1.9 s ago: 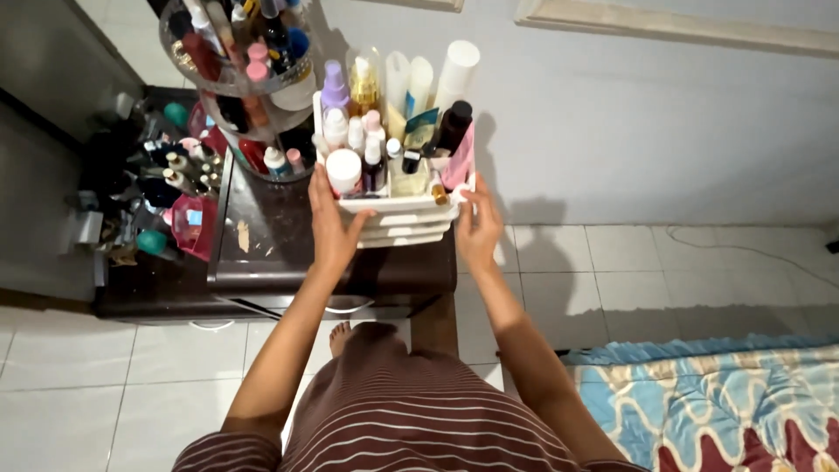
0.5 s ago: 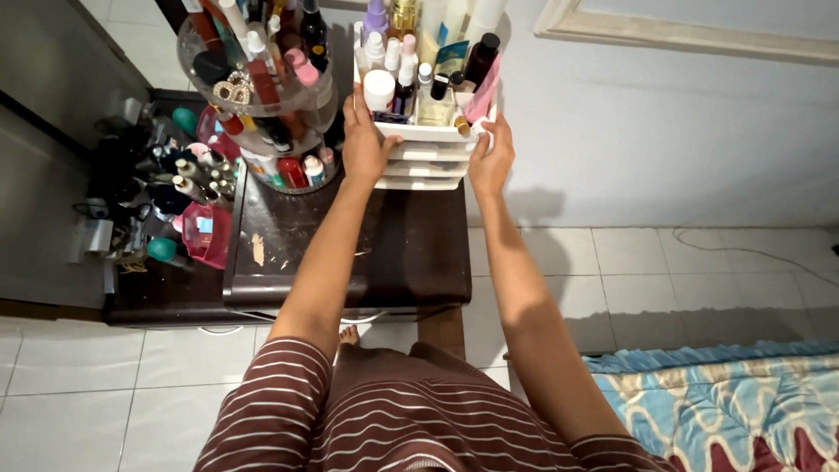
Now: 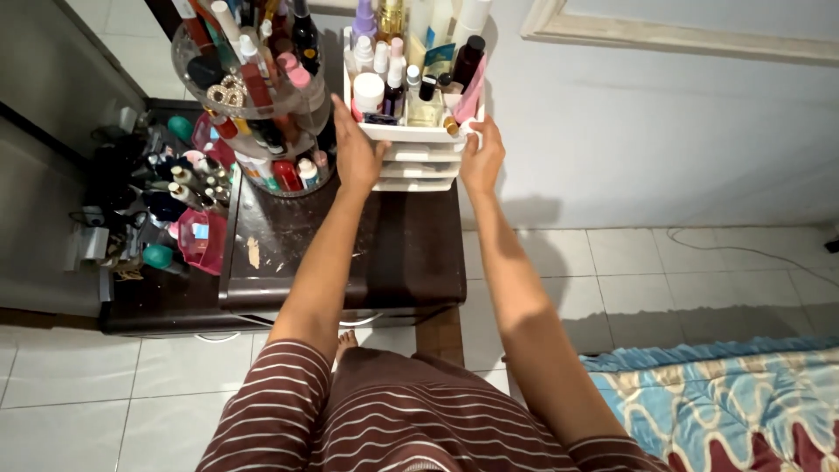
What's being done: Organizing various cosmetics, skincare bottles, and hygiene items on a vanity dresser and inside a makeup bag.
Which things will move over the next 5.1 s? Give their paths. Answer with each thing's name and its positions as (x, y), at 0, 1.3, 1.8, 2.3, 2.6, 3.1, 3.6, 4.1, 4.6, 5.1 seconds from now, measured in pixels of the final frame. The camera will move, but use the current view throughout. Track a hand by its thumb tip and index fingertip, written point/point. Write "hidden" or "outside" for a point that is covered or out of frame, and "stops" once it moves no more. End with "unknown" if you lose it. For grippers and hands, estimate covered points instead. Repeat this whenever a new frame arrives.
crumpled white tissue: (471, 128) (466, 158) (460, 150) (462, 149) (413, 196) (406, 220) (429, 240) (257, 173) (237, 141) (247, 142)
left hand: (388, 143)/(328, 95) (364, 165)/(338, 135) (364, 160)/(332, 123) (367, 166)/(332, 121) (408, 193)/(410, 196) (405, 220)/(410, 220) (323, 242)/(290, 248) (249, 177)/(257, 170) (251, 153)/(265, 152) (268, 147)/(272, 147)
right hand: (476, 134)/(482, 115) (468, 159)/(469, 156) (465, 149)/(467, 146) (468, 147)/(468, 142) (424, 196)/(424, 185) (418, 228)/(407, 218) (438, 241)/(428, 233) (262, 183)/(261, 175) (252, 140)/(255, 140) (267, 142)/(272, 142)

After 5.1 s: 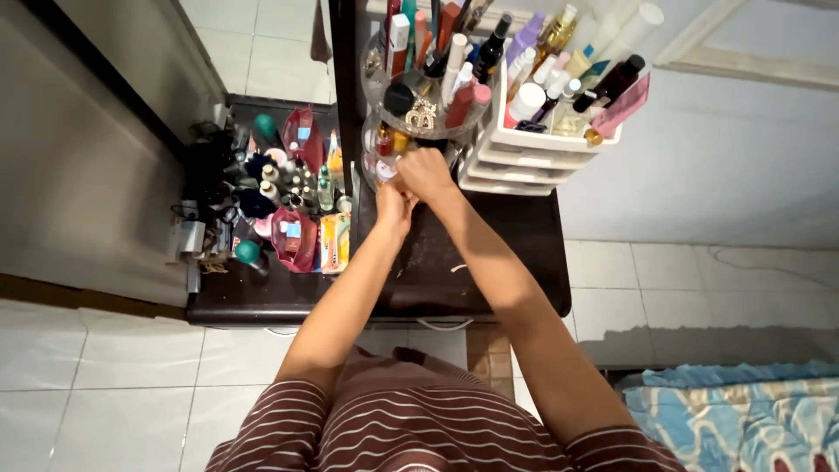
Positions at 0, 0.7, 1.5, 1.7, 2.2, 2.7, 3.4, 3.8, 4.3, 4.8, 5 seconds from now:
crumpled white tissue: (385, 169) (387, 165) (435, 151) (425, 156) (405, 151) (412, 155) (406, 152) (449, 157) (488, 170) (492, 181) (490, 183)
clear rotating cosmetics carousel: (422, 115) (422, 115) (426, 113) (427, 116) (429, 114) (423, 111) (423, 111) (423, 108) (448, 108) stops
stacked white jars with yellow lids: hidden hidden hidden hidden hidden hidden (452, 138) (452, 138) (446, 137) (455, 150) (462, 160)
left hand: (401, 173)/(406, 173) (393, 176)/(403, 170) (403, 174)/(389, 163) (403, 174)/(391, 168) (394, 159)/(404, 160) (393, 152)/(401, 158) (389, 151)/(400, 159) (387, 149)/(382, 153) (450, 148)/(404, 125) (452, 165)/(409, 138) (459, 175)/(411, 141)
right hand: (406, 170)/(409, 170) (402, 178)/(400, 167) (445, 157)/(433, 148) (437, 160)/(422, 151) (418, 169)/(403, 157) (423, 162)/(419, 161) (416, 158)/(416, 156) (460, 167)/(453, 157) (492, 168)/(490, 159) (495, 180)/(494, 173) (495, 183)/(494, 174)

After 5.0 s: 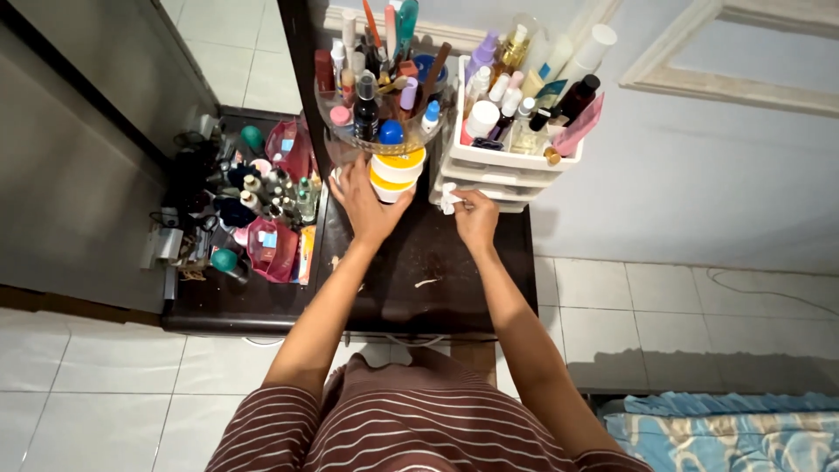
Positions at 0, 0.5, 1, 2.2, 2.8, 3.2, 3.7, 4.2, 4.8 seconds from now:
crumpled white tissue: (450, 198) (431, 208) (412, 185) hidden (369, 156) (401, 166) (473, 200) (506, 190) (503, 200)
stacked white jars with yellow lids: (396, 173) (397, 199) (392, 267) (393, 253) (393, 253) (393, 253) (395, 260) (433, 197) (422, 181)
left hand: (412, 189)/(363, 154) (412, 231)/(373, 187) (401, 296)/(384, 259) (372, 170)/(382, 169) (374, 169)/(386, 169) (422, 276)/(415, 226) (408, 290)/(423, 253) (448, 232)/(462, 189) (438, 216)/(450, 171)
right hand: (454, 198)/(453, 189) (445, 210)/(425, 181) (427, 197)/(415, 181) (430, 160)/(427, 152) (382, 169)/(371, 155) (409, 181)/(397, 169) (476, 207)/(471, 200) (509, 199)/(507, 187) (507, 208)/(504, 195)

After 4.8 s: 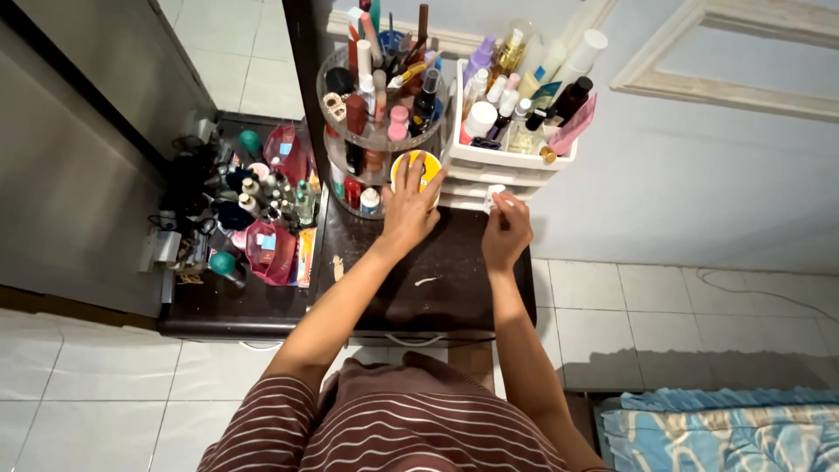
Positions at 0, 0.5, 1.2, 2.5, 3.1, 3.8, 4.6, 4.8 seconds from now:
crumpled white tissue: (494, 197) (489, 208) (477, 209) (478, 227) (474, 228) (453, 215) (401, 241) (386, 253)
stacked white jars with yellow lids: (417, 178) (415, 176) (413, 178) (382, 160) (400, 157) (390, 165) stops
left hand: (432, 213)/(443, 169) (431, 212)/(444, 167) (425, 213)/(439, 172) (411, 162)/(373, 151) (413, 160)/(369, 146) (417, 207)/(374, 171) (378, 230)/(389, 235) (351, 249)/(359, 246)
right hand: (498, 205)/(495, 192) (494, 214)/(493, 205) (481, 213)/(481, 205) (482, 232)/(481, 222) (480, 233)/(480, 222) (461, 217)/(459, 208) (406, 236)/(400, 226) (389, 247)/(379, 237)

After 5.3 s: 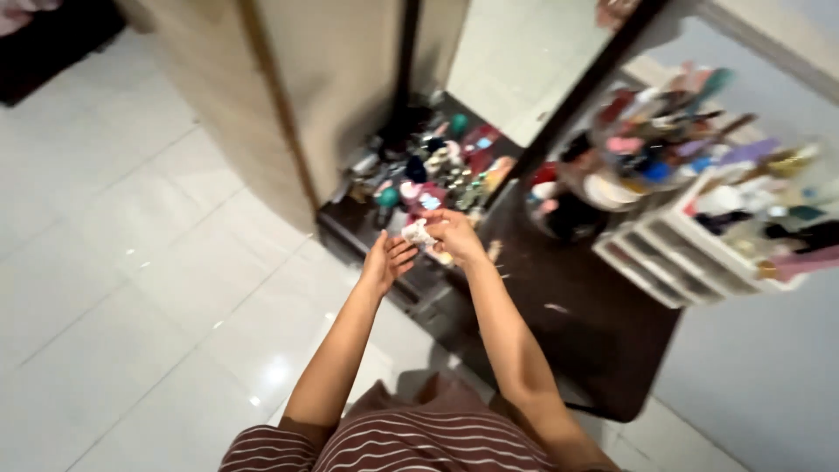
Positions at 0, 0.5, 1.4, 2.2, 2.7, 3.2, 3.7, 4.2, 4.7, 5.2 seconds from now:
crumpled white tissue: (418, 233) (234, 200) (105, 94) (192, 98) (252, 113) hidden hidden hidden hidden hidden
left hand: (385, 232)/(405, 238) (186, 245)/(218, 242) outside/(23, 109) (103, 78)/(119, 85) (182, 134)/(190, 136) (155, 93)/(166, 102) (136, 119)/(150, 91) (234, 231)/(237, 232) (303, 246)/(306, 240) (358, 262)/(366, 222)
right hand: (426, 230)/(422, 217) (240, 196)/(245, 185) (106, 89)/(112, 86) (195, 97)/(197, 96) (258, 112)/(257, 109) (182, 130)/(186, 132) (217, 181)/(223, 186) (280, 366)/(278, 377) (357, 403)/(357, 421) (437, 313)/(439, 320)

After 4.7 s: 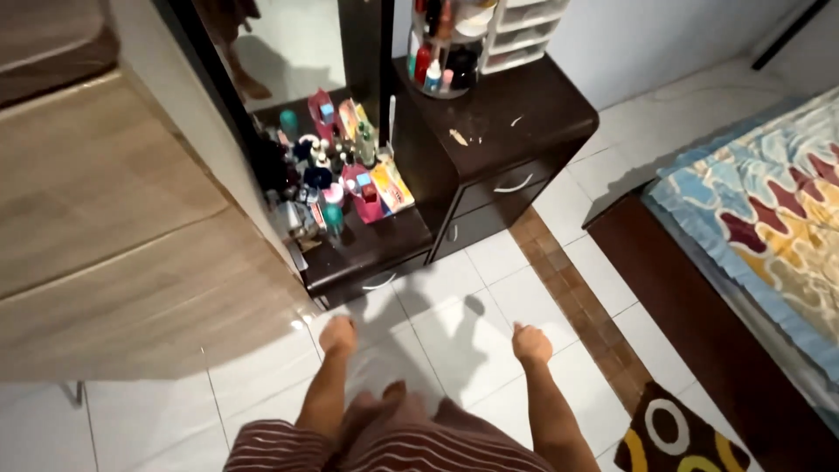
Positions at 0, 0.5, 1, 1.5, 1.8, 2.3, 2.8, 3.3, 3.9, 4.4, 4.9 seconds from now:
pink makeup bag: (363, 191) (363, 191) (363, 191) (359, 200) (386, 182) (482, 95) (520, 90) (514, 97) (524, 86) stops
pair of small blue and red boxes: (366, 185) (366, 185) (366, 185) (358, 189) (382, 163) (482, 73) (526, 73) (516, 78) (539, 77) (549, 72) (549, 72)
small white-capped bottle: hidden hidden hidden hidden hidden (486, 36) (557, 30) (557, 30) (557, 30) (557, 30) (530, 36)
left hand: (354, 324)/(346, 320) (391, 281)/(359, 257) (369, 240)/(351, 229) (355, 211)/(344, 212) (359, 158)/(353, 169) (447, 90)/(441, 88) (492, 108)/(479, 96) (504, 110)/(480, 90) (509, 105)/(488, 74) (503, 94)/(505, 81) (501, 99)/(503, 91)
right hand: (509, 328)/(519, 336) (455, 242)/(460, 244) (375, 204)/(382, 200) (374, 202)/(370, 202) (400, 178)/(391, 174) (512, 73)/(496, 67) (536, 58)/(530, 53) (515, 87)/(513, 64) (536, 85)/(532, 60) (512, 96)/(504, 93) (482, 92)/(480, 92)

